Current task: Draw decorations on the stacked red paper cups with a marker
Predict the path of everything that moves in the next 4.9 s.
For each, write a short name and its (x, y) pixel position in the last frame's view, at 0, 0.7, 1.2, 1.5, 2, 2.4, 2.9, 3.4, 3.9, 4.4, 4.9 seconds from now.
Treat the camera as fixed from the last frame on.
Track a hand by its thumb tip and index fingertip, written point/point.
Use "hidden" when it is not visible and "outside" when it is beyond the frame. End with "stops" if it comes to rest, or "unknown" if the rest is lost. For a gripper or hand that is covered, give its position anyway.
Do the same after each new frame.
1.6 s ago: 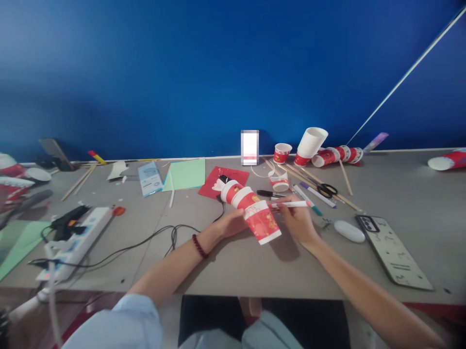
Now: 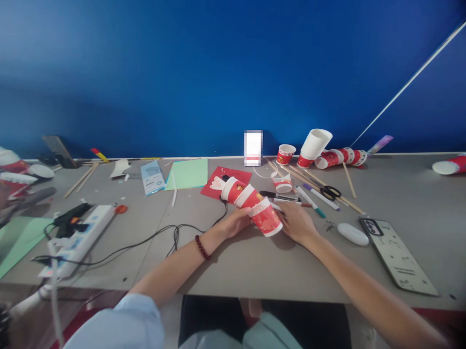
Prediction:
white marker with teal end: (310, 201) (307, 197) (305, 195) (305, 196) (307, 184) (277, 204) (278, 198) (331, 199) (296, 202) (289, 208) (288, 208)
left hand: (252, 209)/(261, 202) (251, 208)/(264, 202) (252, 207)/(265, 202) (252, 208)/(265, 201) (253, 208)/(265, 202) (254, 209)/(264, 201) (255, 209)/(264, 201) (243, 202)/(263, 202) (255, 208)/(262, 200) (258, 209)/(262, 201) (260, 212)/(262, 200)
right hand: (277, 211)/(273, 203) (299, 197)/(294, 192) (310, 198)/(304, 191) (309, 200)/(308, 203) (306, 187)/(303, 187) (279, 206)/(272, 205) (278, 205)/(274, 202) (304, 192)/(311, 192) (276, 198)/(276, 198) (270, 206)/(271, 206) (269, 206)/(269, 206)

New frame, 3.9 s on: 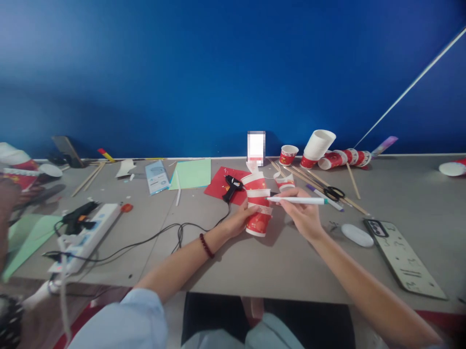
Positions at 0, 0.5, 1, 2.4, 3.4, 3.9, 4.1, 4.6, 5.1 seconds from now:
white marker with teal end: (299, 200) (291, 206) (290, 207) (296, 209) (296, 206) (293, 209) (295, 208) stops
right hand: (278, 198)/(279, 198) (272, 206)/(273, 206) (271, 205)/(272, 206) (275, 206)/(276, 207) (277, 203)/(277, 204) (274, 206)/(274, 207) (275, 205)/(275, 206) (279, 204)/(280, 208) (277, 207)/(278, 210)

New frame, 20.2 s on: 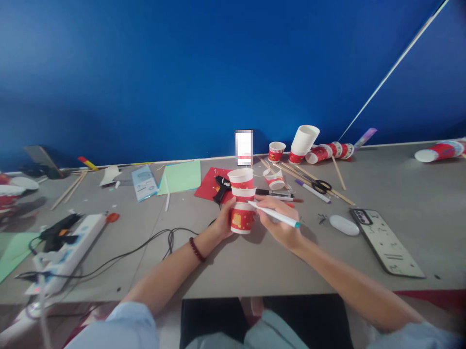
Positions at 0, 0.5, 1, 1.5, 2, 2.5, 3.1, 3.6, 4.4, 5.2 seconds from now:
white marker with teal end: (276, 214) (276, 214) (279, 213) (280, 212) (280, 212) (279, 214) (285, 210) (279, 212) stops
right hand: (260, 210)/(256, 207) (260, 210)/(256, 207) (263, 207)/(260, 203) stops

